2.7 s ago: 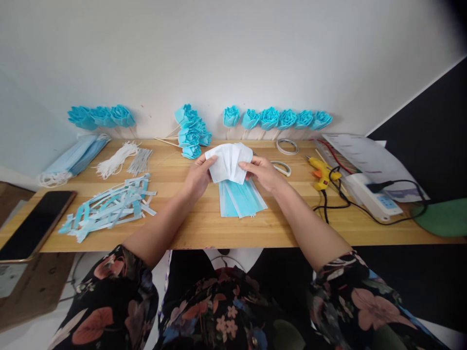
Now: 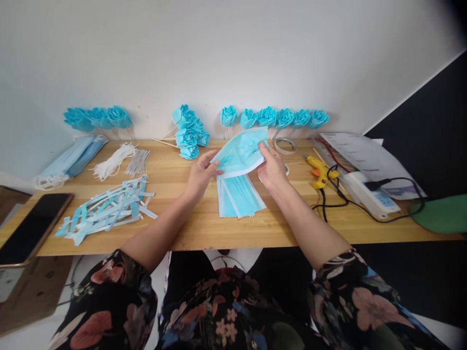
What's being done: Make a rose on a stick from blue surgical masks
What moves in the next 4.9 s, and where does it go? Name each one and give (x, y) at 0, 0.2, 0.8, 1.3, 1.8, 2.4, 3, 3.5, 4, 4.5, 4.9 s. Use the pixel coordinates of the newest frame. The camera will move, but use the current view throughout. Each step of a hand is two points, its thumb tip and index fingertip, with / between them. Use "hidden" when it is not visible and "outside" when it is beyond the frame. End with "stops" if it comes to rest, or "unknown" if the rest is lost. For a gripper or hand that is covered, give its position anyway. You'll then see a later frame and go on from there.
blue surgical mask without ear loops: (239, 153) (237, 157) (238, 152) (237, 148) (241, 151) (232, 166) (230, 169) (229, 169) (229, 169) (229, 168) (228, 175)
left hand: (224, 161)/(219, 153) (215, 153)/(212, 161) (220, 154)/(217, 156) (225, 164)/(220, 162) (224, 162)/(223, 160) (235, 176)/(231, 173) (233, 172)/(230, 171) (231, 171)/(228, 170) (231, 169)/(227, 170) (229, 165)/(228, 169) (232, 171)/(230, 170)
right hand: (259, 140)/(254, 144) (261, 140)/(259, 148) (264, 139)/(264, 143) (265, 137)/(257, 140) (249, 151)/(250, 150) (236, 162)/(237, 162) (236, 161)/(237, 162) (238, 158)/(238, 155) (240, 156)/(239, 153) (240, 156)/(238, 153) (237, 160)/(233, 153)

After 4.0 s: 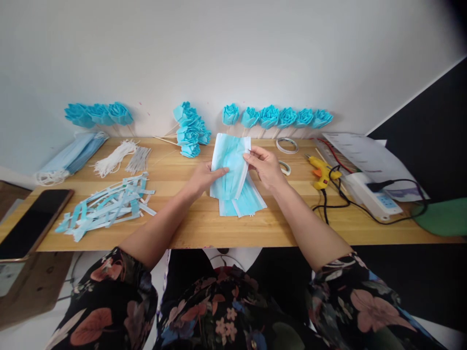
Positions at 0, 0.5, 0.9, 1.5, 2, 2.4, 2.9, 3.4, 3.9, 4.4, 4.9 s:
right hand: (242, 155)/(241, 151) (241, 155)/(240, 151) (238, 159)/(235, 152) (241, 158)/(236, 150) (238, 160)/(235, 148) (236, 162)/(233, 148) (240, 158)/(237, 145) (241, 157)/(240, 144) (239, 158)/(233, 152) (233, 169)/(229, 160) (238, 161)/(234, 155)

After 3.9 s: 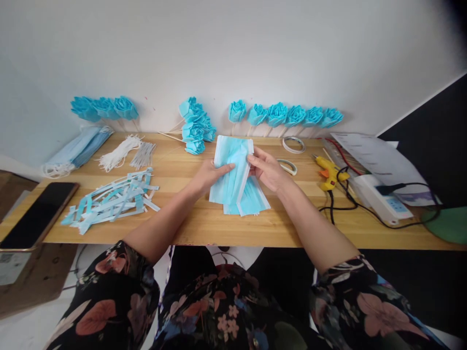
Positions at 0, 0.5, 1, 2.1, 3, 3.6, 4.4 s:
right hand: (246, 156)/(239, 150) (239, 167)/(234, 158) (245, 160)/(240, 153) (239, 165)/(238, 158) (240, 167)/(238, 161) (241, 165)/(239, 159) (239, 167)/(239, 163)

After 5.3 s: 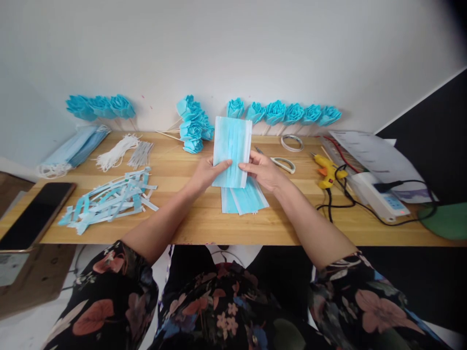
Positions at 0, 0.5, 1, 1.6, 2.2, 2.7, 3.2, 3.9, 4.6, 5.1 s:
left hand: (235, 161)/(233, 161) (234, 162)/(230, 159) (236, 163)/(232, 165) (235, 162)/(231, 161) (236, 163)/(234, 162) (236, 160)/(232, 165) (235, 158)/(230, 167) (241, 173)/(235, 174) (212, 139)/(210, 153) (211, 140)/(210, 156)
right hand: (237, 165)/(233, 155) (240, 162)/(235, 151) (238, 165)/(235, 156) (239, 164)/(237, 156) (239, 165)/(237, 158) (237, 165)/(236, 160) (239, 163)/(237, 156) (237, 165)/(235, 160) (256, 144)/(251, 145) (264, 136)/(263, 152)

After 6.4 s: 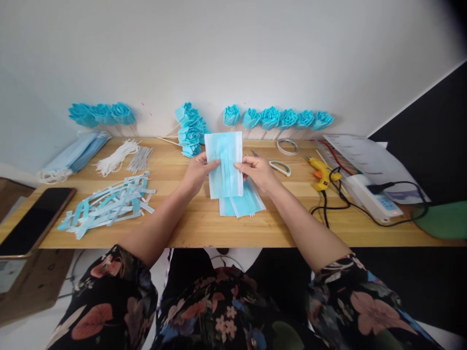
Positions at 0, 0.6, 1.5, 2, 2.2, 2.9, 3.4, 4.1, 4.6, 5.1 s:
blue surgical mask without ear loops: (225, 164) (217, 155) (201, 185) (201, 181) stops
blue surgical mask without ear loops: (242, 202) (242, 202) (242, 192) (245, 188) (245, 184) (236, 156) (235, 162) (232, 168) (228, 170) (225, 161)
left hand: (223, 160)/(221, 156) (211, 152)/(211, 144) (202, 189)/(200, 176) (203, 185)/(203, 172) (217, 175)/(210, 154) (233, 166)/(228, 165) (232, 167)/(228, 169) unknown
right hand: (234, 164)/(238, 170) (249, 154)/(248, 162) (242, 176)/(242, 165) (243, 171)/(240, 157) (241, 164)/(235, 154) (236, 162)/(245, 169) (238, 157)/(247, 167) (239, 155)/(244, 165) (244, 150)/(250, 165) (236, 160)/(241, 169)

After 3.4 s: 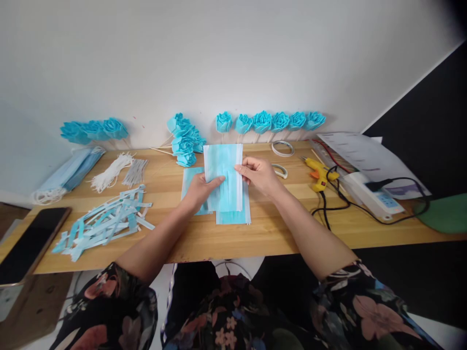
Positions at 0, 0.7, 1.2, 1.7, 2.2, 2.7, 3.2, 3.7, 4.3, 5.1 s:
blue surgical mask without ear loops: (224, 177) (219, 185) (216, 188) (212, 177) (212, 177) (207, 167) (211, 163) (212, 167) (204, 178) (212, 184)
right hand: (231, 166)/(241, 174) (233, 163)/(238, 172) (237, 158)/(244, 172) (229, 168)/(236, 176) (238, 160)/(242, 168) (225, 179)/(227, 179) (232, 166)/(235, 169) (236, 161)/(237, 162) (229, 171)/(233, 178) (239, 161)/(237, 170)

